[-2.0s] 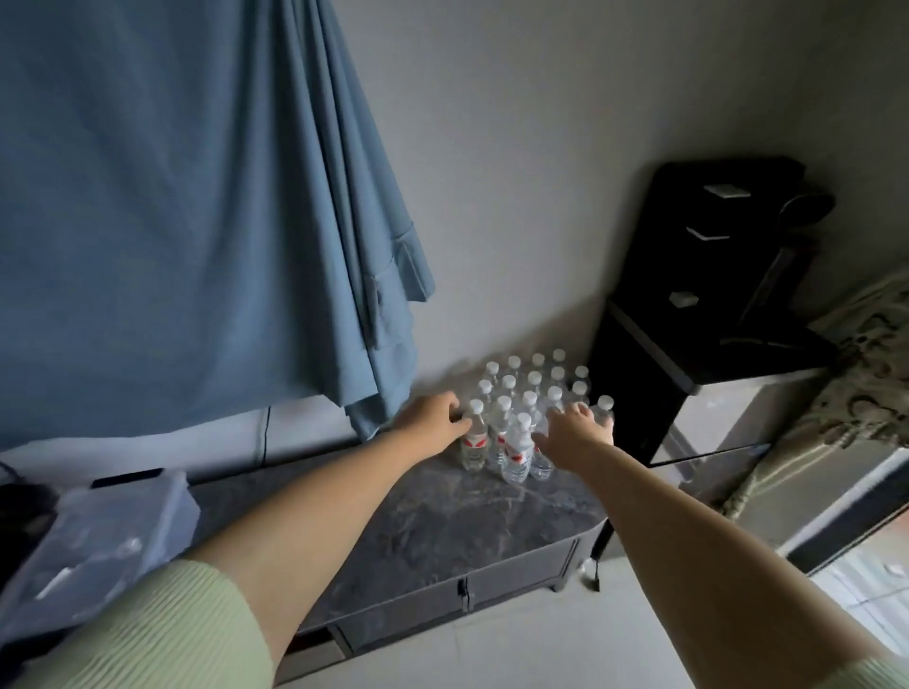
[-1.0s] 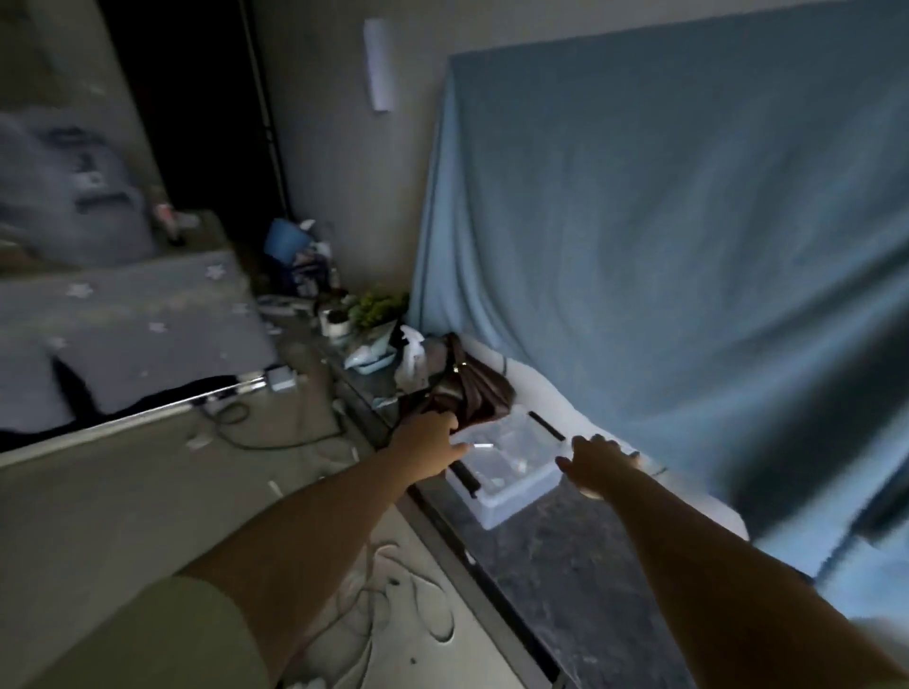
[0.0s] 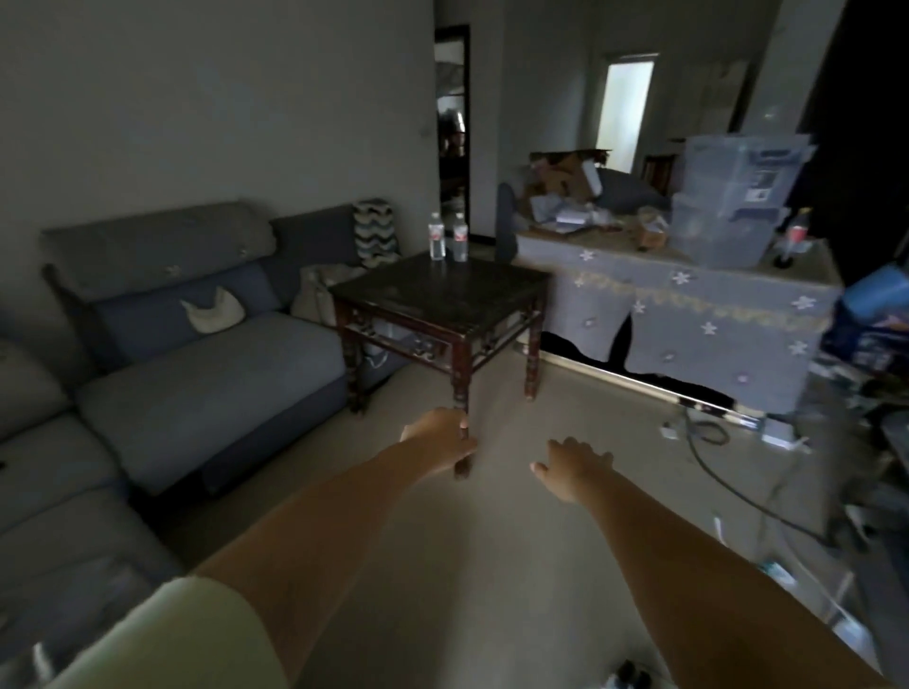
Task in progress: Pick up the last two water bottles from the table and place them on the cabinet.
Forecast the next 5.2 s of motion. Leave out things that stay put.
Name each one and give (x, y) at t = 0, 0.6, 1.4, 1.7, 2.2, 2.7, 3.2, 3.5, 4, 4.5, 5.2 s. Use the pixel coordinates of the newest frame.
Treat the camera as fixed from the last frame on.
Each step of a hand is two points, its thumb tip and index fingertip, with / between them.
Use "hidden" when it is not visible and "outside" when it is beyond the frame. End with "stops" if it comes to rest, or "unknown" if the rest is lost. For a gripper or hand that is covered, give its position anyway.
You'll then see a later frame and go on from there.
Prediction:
clear water bottle with red label: (436, 237) (436, 237) (436, 237) (436, 237) (436, 237) (436, 237) (436, 237) (440, 237) (441, 241) (439, 256) (474, 260)
clear water bottle with red label: (460, 237) (460, 237) (460, 237) (460, 237) (460, 237) (460, 237) (460, 237) (462, 236) (463, 238) (456, 251) (484, 261)
left hand: (474, 441)/(463, 433) (372, 383)/(365, 374) (338, 317)/(332, 315) (321, 291)/(317, 291) (371, 268)/(368, 269) (403, 255)/(400, 257) (432, 247)/(424, 243) (445, 246)/(435, 241) (446, 246)/(438, 246) (442, 260)/(438, 259) (473, 266)/(479, 264)
right hand: (532, 460)/(551, 450) (412, 388)/(429, 383) (373, 321)/(386, 319) (349, 305)/(363, 306) (393, 276)/(404, 280) (426, 255)/(435, 258) (448, 249)/(461, 250) (453, 245)/(471, 244) (456, 243)/(470, 244) (451, 257)/(464, 258) (482, 267)/(496, 268)

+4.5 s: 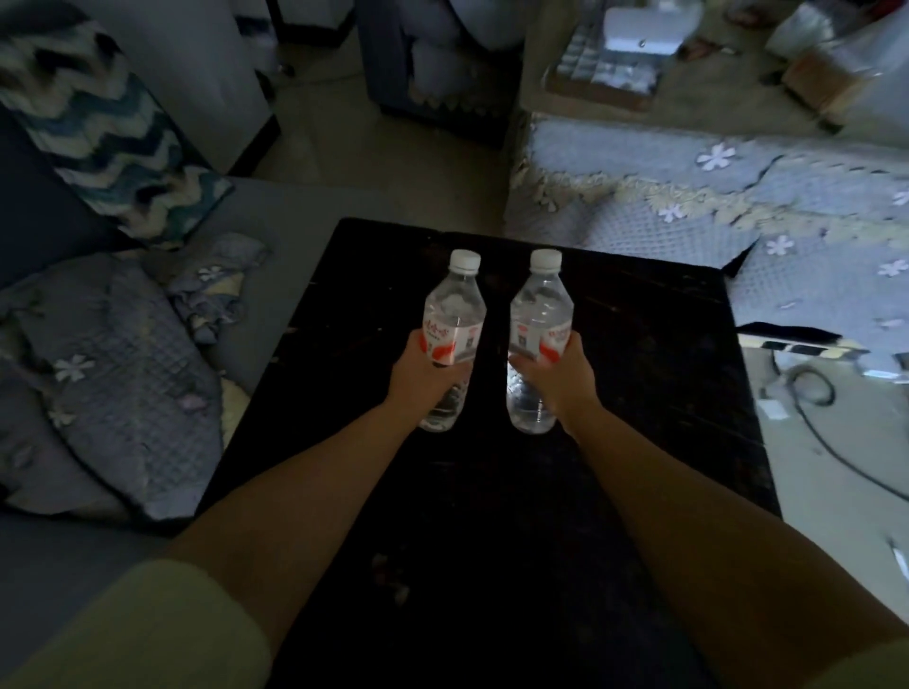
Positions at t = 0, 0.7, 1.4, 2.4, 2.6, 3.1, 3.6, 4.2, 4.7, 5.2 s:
clear water bottle with red label: (452, 342) (863, 601) outside hidden hidden hidden hidden hidden hidden hidden
clear water bottle with red label: (538, 342) outside hidden hidden hidden hidden hidden hidden hidden hidden
left hand: (475, 362)/(437, 334) (903, 668)/(836, 562) outside unknown
right hand: (510, 354)/(545, 336) outside outside unknown

